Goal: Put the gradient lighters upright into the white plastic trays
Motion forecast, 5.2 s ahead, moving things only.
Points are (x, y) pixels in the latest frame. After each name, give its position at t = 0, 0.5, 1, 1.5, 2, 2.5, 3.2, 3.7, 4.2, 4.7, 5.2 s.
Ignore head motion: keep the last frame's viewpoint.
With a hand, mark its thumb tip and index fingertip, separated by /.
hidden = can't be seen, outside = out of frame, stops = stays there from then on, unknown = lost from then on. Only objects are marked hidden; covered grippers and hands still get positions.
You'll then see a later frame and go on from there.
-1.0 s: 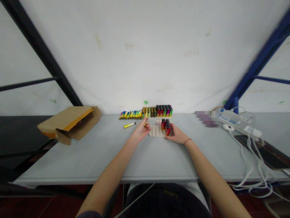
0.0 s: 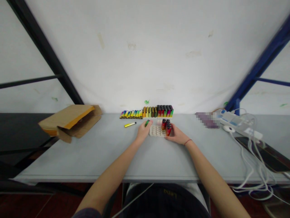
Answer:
green gradient lighter: (147, 124) (143, 122) (144, 123) (146, 121) (159, 125) (162, 126) stops
silver-yellow gradient lighter: (130, 125) (130, 125) (130, 125) (130, 125) (130, 125) (130, 125) (130, 125) (139, 118) (143, 121) stops
left hand: (151, 120)/(150, 127) (146, 120)/(146, 125) (147, 120)/(147, 125) (151, 120)/(147, 119) (160, 126)/(162, 125) (162, 128)/(163, 124) (145, 121)/(147, 117) (140, 120)/(139, 117) (148, 119)/(145, 124) (146, 121)/(145, 123) (145, 119)/(144, 122)

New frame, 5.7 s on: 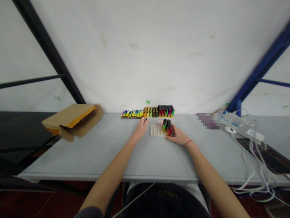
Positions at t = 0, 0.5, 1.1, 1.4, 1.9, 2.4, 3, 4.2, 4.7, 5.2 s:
silver-yellow gradient lighter: (145, 121) (155, 124) (163, 127) (164, 129) (167, 127) stops
bunch of gradient lighters: (127, 114) (127, 114) (127, 114) (127, 114) (126, 112) (125, 114) (120, 119) (135, 122) (133, 123) (133, 123)
green gradient lighter: hidden hidden hidden hidden hidden hidden (126, 120) (142, 123) (145, 125) (153, 119)
left hand: (147, 120)/(146, 122) (158, 125)/(160, 123) (164, 129)/(165, 126) (164, 128)/(166, 127) (130, 111)/(131, 108) (129, 115)/(130, 113) (124, 122)/(126, 118) (143, 125)/(143, 121) (146, 126)/(146, 125) (157, 118)/(155, 121)

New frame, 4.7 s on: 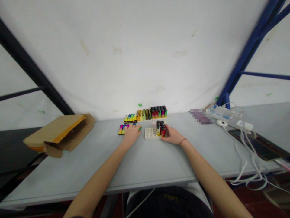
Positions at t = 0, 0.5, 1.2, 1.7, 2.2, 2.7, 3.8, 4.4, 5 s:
green gradient lighter: (140, 128) (147, 122) (141, 127) (140, 128) (141, 127) (157, 129) (162, 131) stops
blue gradient lighter: hidden (133, 128) (133, 128) (133, 128) (133, 128) (133, 128) (138, 125) (146, 128) (142, 126)
left hand: (141, 130)/(140, 129) (150, 121)/(148, 124) (138, 121)/(141, 129) (136, 122)/(140, 129) (137, 121)/(142, 127) (159, 130)/(160, 128) (140, 128)/(140, 128) (146, 129)/(146, 127) (141, 121)/(141, 123)

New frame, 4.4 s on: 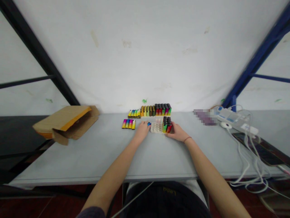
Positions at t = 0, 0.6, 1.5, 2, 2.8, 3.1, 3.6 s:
blue gradient lighter: (149, 124) (145, 122) (141, 123) (141, 122) (159, 121) (161, 121) (162, 122)
left hand: (149, 125)/(149, 123) (145, 117)/(145, 119) (139, 119)/(142, 123) (140, 118)/(143, 122) (159, 121)/(160, 118) (158, 123)/(160, 117) (136, 122)/(133, 119)

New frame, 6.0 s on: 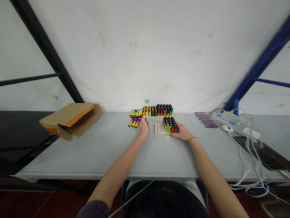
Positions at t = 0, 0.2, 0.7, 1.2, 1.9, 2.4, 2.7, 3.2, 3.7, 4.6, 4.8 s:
silver-yellow gradient lighter: hidden (145, 121) (145, 120) (157, 122) (164, 122) stops
magenta gradient lighter: (137, 123) (137, 123) (137, 123) (137, 123) (137, 123) (137, 123) (140, 120) (147, 121) (150, 119) (144, 120) (145, 121)

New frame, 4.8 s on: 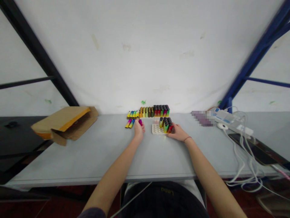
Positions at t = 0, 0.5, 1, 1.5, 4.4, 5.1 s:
magenta gradient lighter: (140, 123) (139, 123) (153, 124) (157, 125) (157, 126) hidden
blue gradient lighter: (131, 124) (131, 124) (131, 124) (131, 124) (144, 119) (155, 125)
left hand: (138, 117)/(141, 124) (136, 118)/(140, 124) (153, 121)/(153, 120) (156, 125)/(157, 121) (146, 118)/(147, 116) (157, 126)/(158, 123)

